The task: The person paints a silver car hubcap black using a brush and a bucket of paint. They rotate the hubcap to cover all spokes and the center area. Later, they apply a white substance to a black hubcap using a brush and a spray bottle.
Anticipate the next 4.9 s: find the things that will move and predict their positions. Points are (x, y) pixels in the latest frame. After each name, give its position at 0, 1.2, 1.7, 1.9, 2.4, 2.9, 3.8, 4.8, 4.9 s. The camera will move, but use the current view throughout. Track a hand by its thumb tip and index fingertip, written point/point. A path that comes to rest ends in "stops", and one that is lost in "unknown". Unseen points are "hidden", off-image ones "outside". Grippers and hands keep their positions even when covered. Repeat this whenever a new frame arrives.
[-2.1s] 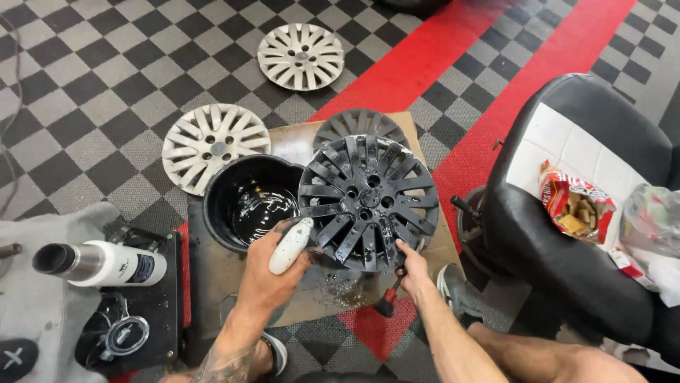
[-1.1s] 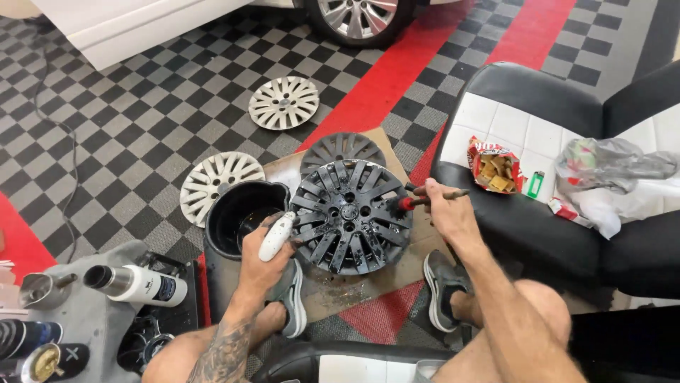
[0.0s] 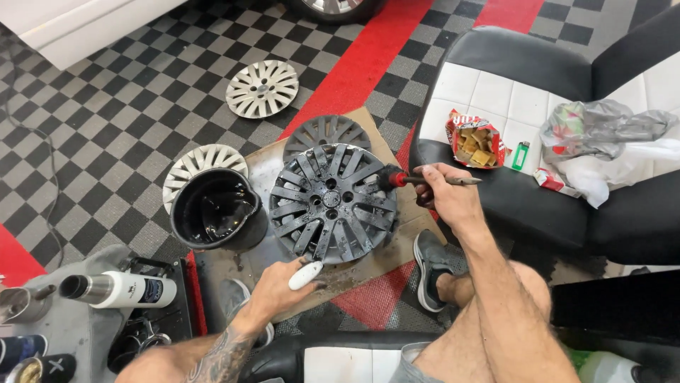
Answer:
clear spray bottle with white trigger head: (301, 281) (284, 258) (266, 258) (256, 262) (257, 275) (228, 288) (208, 298) stops
round brush with red collar: (425, 180) (418, 174) (411, 173) (404, 172) (383, 177) (318, 216) (330, 211) stops
left hand: (315, 282)/(307, 276) (301, 257)/(292, 237) (279, 256)/(267, 236) (271, 262)/(258, 240) (275, 273)/(265, 251) (277, 263)/(270, 246) (254, 257)/(247, 242) (258, 262)/(254, 246) (261, 261)/(257, 247)
right hand: (425, 169)/(413, 172) (415, 163)/(408, 166) (407, 164)/(401, 166) (400, 164)/(394, 166) (378, 173)/(372, 172) (310, 221)/(313, 219) (318, 218)/(320, 218) stops

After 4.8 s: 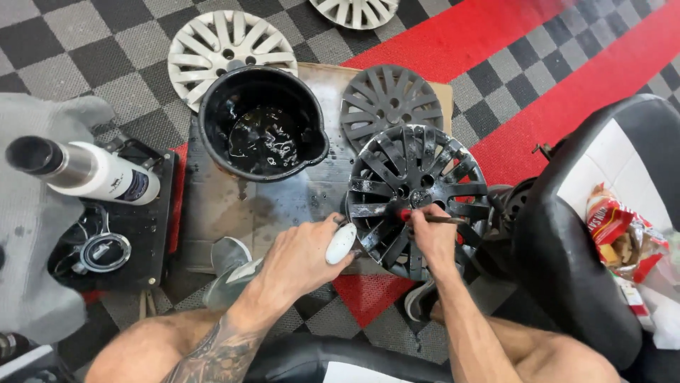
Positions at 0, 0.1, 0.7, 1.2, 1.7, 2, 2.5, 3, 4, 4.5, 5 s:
clear spray bottle with white trigger head: (258, 274) (261, 272) (343, 235) (340, 240) (345, 234) (346, 233) (338, 235) (339, 245) (318, 212) (336, 244) (316, 222)
round brush with red collar: (425, 217) (417, 217) (429, 211) (422, 205) (387, 220) (383, 222) (430, 213) (436, 207) (442, 211) (450, 220) (445, 222)
left hand: (349, 257)/(339, 226) (350, 256)/(340, 227) (361, 239)/(351, 220) (359, 230)/(346, 213) (360, 231)/(348, 211) (359, 229)/(347, 208) (355, 229)/(344, 207) (366, 245)/(359, 233) (373, 206)/(367, 185) (346, 189)/(342, 181) (337, 174)/(338, 178)
right hand: (407, 213)/(405, 217) (403, 214)/(402, 218) (408, 207)/(408, 204) (393, 205)/(388, 199) (368, 214)/(362, 206) (373, 212)/(366, 205) (400, 209)/(395, 205) (413, 201)/(407, 195) (423, 202)/(419, 194) (429, 207)/(426, 198) (426, 209)/(423, 198)

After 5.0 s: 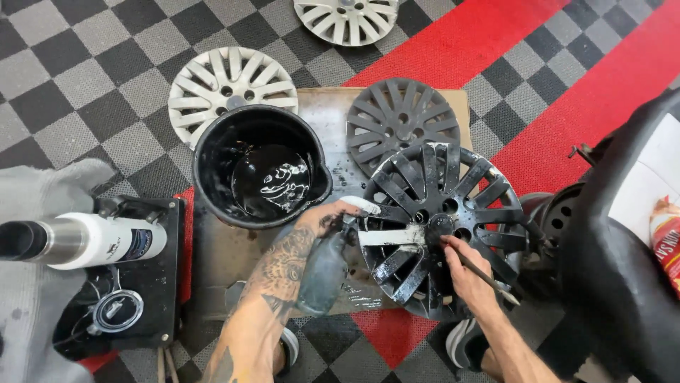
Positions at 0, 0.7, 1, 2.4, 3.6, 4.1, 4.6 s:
clear spray bottle with white trigger head: (326, 264) (295, 263) (299, 281) (322, 329) (320, 304) (323, 304) (327, 301)
round brush with red collar: (470, 263) (439, 256) (438, 258) (376, 281) (408, 248) (397, 252) (389, 260)
left hand: (344, 210)/(347, 213) (314, 227)/(324, 211) (306, 223)/(312, 218) (346, 254)/(343, 255) (340, 238)/(335, 237) (336, 237)/(328, 236) (343, 233)/(336, 234)
right hand: (446, 248)/(441, 236) (415, 241)/(410, 230) (417, 243)/(411, 232) (357, 274)/(356, 265) (369, 252)/(370, 246) (366, 254)/(364, 247) (362, 261)/(360, 254)

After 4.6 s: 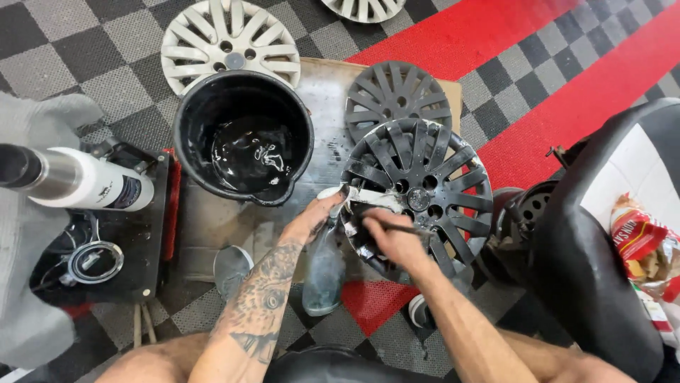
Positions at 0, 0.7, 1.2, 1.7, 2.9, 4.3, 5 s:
clear spray bottle with white trigger head: (326, 261) (333, 258) (336, 251) (345, 252) (358, 277) (317, 247) (291, 227)
round brush with red collar: (391, 226) (391, 214) (390, 206) (390, 205) (482, 231) (469, 221) (418, 216)
left hand: (350, 196)/(338, 200) (334, 178)/(345, 196) (342, 173)/(356, 193) (348, 177)/(360, 194) (375, 285)/(359, 273) (355, 229)/(338, 207) (356, 197)/(342, 176)
right hand: (366, 225)/(363, 218) (356, 212)/(352, 208) (364, 206)/(363, 203) (369, 201)/(368, 199) (454, 218)/(452, 211) (442, 208)/(441, 202) (388, 215)/(386, 209)

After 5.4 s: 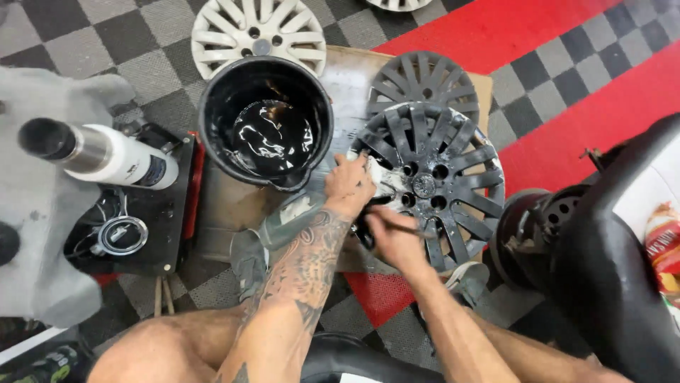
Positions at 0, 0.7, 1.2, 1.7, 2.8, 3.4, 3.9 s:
clear spray bottle with white trigger head: (303, 211) (310, 213) (310, 217) (307, 215) (378, 275) (414, 266) (413, 250)
round brush with red collar: (393, 224) (419, 223) (425, 238) (416, 257) (632, 289) outside outside
left hand: (367, 179)/(368, 161) (369, 178)/(369, 159) (371, 181)/(368, 160) (369, 179)/(368, 159) (399, 288)/(384, 272) (440, 282)/(422, 266) (449, 243)/(437, 223)
right hand: (379, 217)/(378, 213) (391, 224)/(388, 217) (400, 243)/(395, 238) (396, 254)/(391, 250) (576, 247)/(574, 234) (633, 246)/(628, 230) (631, 243)/(628, 228)

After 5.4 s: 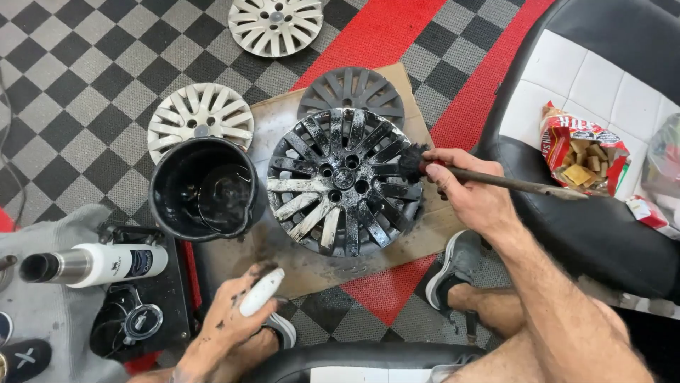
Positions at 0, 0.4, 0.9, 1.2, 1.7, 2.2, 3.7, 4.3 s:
clear spray bottle with white trigger head: (258, 298) (259, 237) (275, 225) (275, 225) (274, 226) (276, 225) (268, 226) (270, 228)
round brush with red collar: (487, 180) (366, 249) (365, 214) (360, 200) (364, 211) (359, 246) (374, 205) (382, 223)
left hand: (274, 297)/(268, 279) (324, 207)/(310, 173) (323, 190)/(324, 174) stops
right hand: (428, 168)/(422, 155) (350, 260)/(349, 251) (352, 234)/(352, 231) (342, 229)/(351, 229) (347, 240)/(353, 237) (345, 246)/(354, 243) (362, 225)/(370, 223) (368, 234)/(377, 227)

